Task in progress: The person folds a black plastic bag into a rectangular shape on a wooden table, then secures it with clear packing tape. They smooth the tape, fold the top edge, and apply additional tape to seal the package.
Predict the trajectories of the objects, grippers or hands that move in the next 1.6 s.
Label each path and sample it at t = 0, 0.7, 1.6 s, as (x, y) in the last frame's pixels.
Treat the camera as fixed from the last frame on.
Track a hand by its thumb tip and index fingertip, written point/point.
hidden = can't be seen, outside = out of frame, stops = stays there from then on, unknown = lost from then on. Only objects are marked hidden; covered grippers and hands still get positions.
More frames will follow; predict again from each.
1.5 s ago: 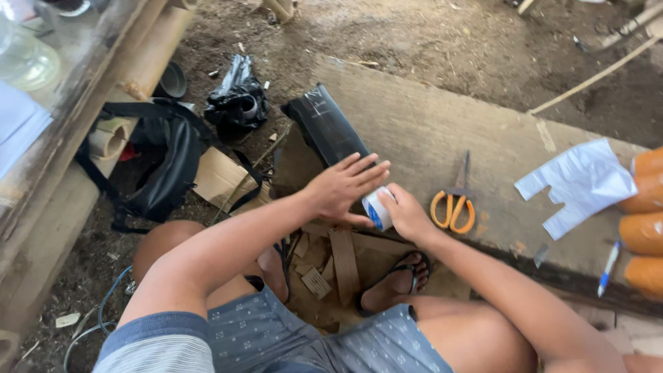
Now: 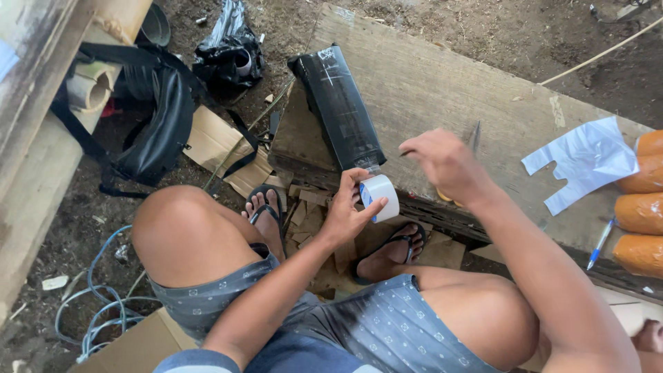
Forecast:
roll of clear packing tape: (379, 197) (373, 210) (240, 149)
left hand: (384, 201)/(366, 174) (379, 220)/(370, 191) (260, 152)/(249, 135)
right hand: (418, 156)/(406, 149) (405, 155)/(405, 133) (355, 183)/(352, 132)

